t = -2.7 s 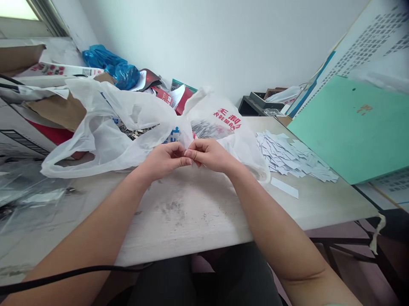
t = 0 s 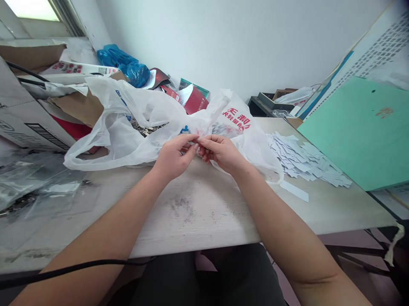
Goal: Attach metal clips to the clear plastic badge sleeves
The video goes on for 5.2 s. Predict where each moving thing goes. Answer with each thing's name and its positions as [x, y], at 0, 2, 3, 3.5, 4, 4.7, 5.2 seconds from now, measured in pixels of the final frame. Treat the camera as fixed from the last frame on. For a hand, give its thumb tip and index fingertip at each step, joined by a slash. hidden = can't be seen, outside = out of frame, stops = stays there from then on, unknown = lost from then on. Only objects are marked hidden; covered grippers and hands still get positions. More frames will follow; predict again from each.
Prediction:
clear plastic badge sleeve: hidden [236, 123] [189, 150] [197, 154] [196, 148] [190, 147] [189, 153]
metal badge clip: hidden hidden hidden hidden [207, 138] [200, 154] hidden
left hand: [196, 147]/[200, 140] [157, 139]/[152, 139] [182, 128]/[193, 139] [198, 154]/[198, 152] [196, 143]/[188, 151] [190, 143]/[188, 140] [196, 144]/[189, 147]
right hand: [197, 138]/[201, 148] [233, 127]/[239, 121] [192, 142]/[205, 147] [195, 137]/[197, 151] [205, 124]/[209, 135] [193, 144]/[194, 144] [189, 151]/[192, 155]

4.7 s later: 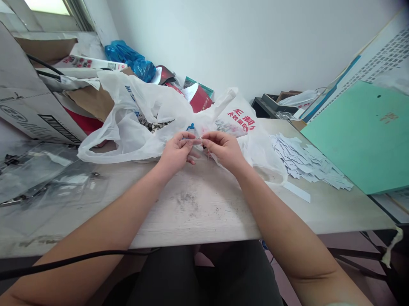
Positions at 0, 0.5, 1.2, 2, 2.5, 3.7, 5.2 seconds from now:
clear plastic badge sleeve: [197, 144] [196, 150] [192, 152] [196, 141] [196, 144] [193, 147] [202, 143]
metal badge clip: [207, 151] hidden hidden [202, 154] hidden [206, 143] [208, 141]
left hand: [197, 140]/[195, 137] [203, 142]/[196, 144] [202, 140]/[195, 145] [201, 146]/[200, 136] [203, 151]/[200, 139] [200, 146]/[201, 136] [201, 149]/[207, 136]
right hand: [201, 141]/[201, 142] [196, 148]/[198, 152] [198, 151]/[196, 150] [197, 147]/[202, 152] [198, 148]/[200, 152] [192, 141]/[201, 149] [194, 139]/[200, 150]

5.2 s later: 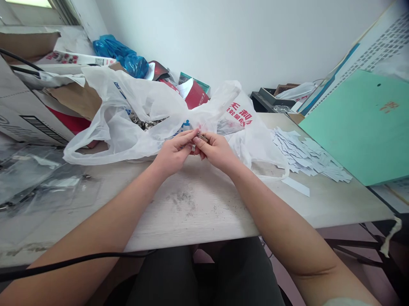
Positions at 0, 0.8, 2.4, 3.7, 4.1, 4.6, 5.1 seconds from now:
clear plastic badge sleeve: hidden hidden hidden [229, 118] [216, 124] [186, 148] [200, 145]
metal badge clip: hidden hidden hidden hidden [177, 138] [185, 145] [197, 144]
left hand: [196, 146]/[202, 133] [193, 146]/[206, 136] [69, 134]/[74, 141] [115, 91]/[117, 97] [190, 139]/[187, 140] [182, 126]/[194, 137] [199, 149]/[201, 142]
right hand: [187, 137]/[195, 148] [195, 147]/[193, 149] [223, 134]/[223, 129] [249, 104]/[249, 110] [236, 113]/[238, 120] [191, 147]/[196, 146] [196, 134]/[196, 142]

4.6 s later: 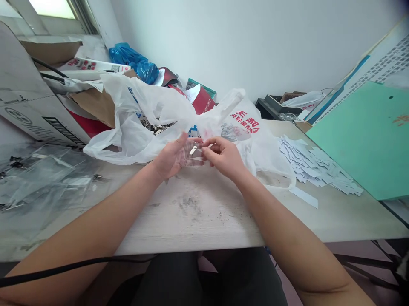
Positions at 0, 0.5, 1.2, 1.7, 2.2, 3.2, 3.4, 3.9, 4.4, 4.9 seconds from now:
clear plastic badge sleeve: [194, 153] [208, 151] [210, 146] [197, 141] [200, 142] [203, 147] [200, 148] [200, 149] [203, 150] [203, 149]
metal badge clip: [194, 150] [205, 150] [224, 150] [209, 157] [211, 153] [209, 159] [210, 160] [206, 160] [209, 155] [210, 155]
left hand: [193, 132]/[203, 142] [207, 155]/[209, 147] [198, 136]/[197, 139] [198, 144]/[200, 141] [192, 142]/[191, 135] [204, 156]/[209, 140] [206, 148]/[204, 137] [205, 148]/[205, 146] [204, 155]/[211, 158] [205, 155]/[212, 150]
right hand: [199, 152]/[203, 151] [205, 140]/[204, 147] [223, 125]/[223, 132] [206, 140]/[210, 145] [214, 135]/[215, 139] [201, 140]/[213, 143] [201, 142]/[212, 143] [199, 141]/[209, 145] [200, 140]/[213, 144] [202, 139]/[214, 143]

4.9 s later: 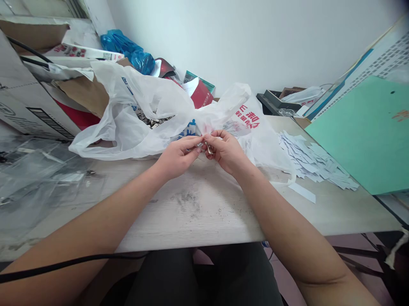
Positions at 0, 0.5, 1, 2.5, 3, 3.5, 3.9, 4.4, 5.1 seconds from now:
clear plastic badge sleeve: [203, 144] [202, 144] [202, 143] [192, 135] hidden hidden hidden hidden hidden
metal badge clip: [210, 150] [209, 152] [208, 149] [182, 128] hidden hidden hidden hidden hidden
clear plastic badge sleeve: hidden hidden hidden hidden hidden hidden [255, 113] [246, 111] [227, 124]
left hand: [204, 150]/[211, 145] [205, 151]/[210, 141] [203, 149]/[211, 142] [196, 132]/[193, 138] unknown
right hand: [202, 133]/[214, 137] [202, 135]/[211, 138] [201, 137]/[211, 138] [214, 126]/[213, 134] [232, 131]/[234, 123] [233, 133]/[232, 132] [265, 103]/[253, 116] [254, 107]/[243, 122] [239, 111]/[230, 126]

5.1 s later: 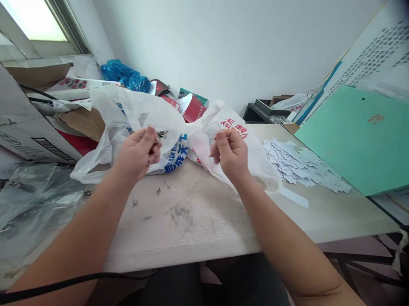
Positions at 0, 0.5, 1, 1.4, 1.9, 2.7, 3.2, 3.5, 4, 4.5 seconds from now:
clear plastic badge sleeve: [211, 141] [182, 163] [191, 152] [194, 157] [193, 153] [194, 157] [191, 161] [182, 159] [185, 157] [190, 159]
metal badge clip: hidden [186, 156] [195, 159] [202, 161] [203, 155] [199, 163] [195, 170] [186, 165] [189, 162] [191, 155]
left hand: [161, 126]/[155, 141] [191, 149]/[185, 155] [193, 156]/[193, 157] [191, 151]/[193, 152] [191, 155]/[186, 149] [194, 156]/[191, 154] [191, 151]/[192, 158] [185, 147]/[185, 154] [189, 151]/[190, 154] [194, 157]/[196, 156]
right hand: [218, 130]/[216, 141] [186, 165]/[190, 167] [189, 160]/[193, 154] [197, 144]/[196, 144] [200, 142]/[205, 139] [192, 148]/[203, 154] [187, 153]/[203, 155] [182, 162]/[188, 155] [188, 160]/[190, 155] [187, 155]/[190, 152]

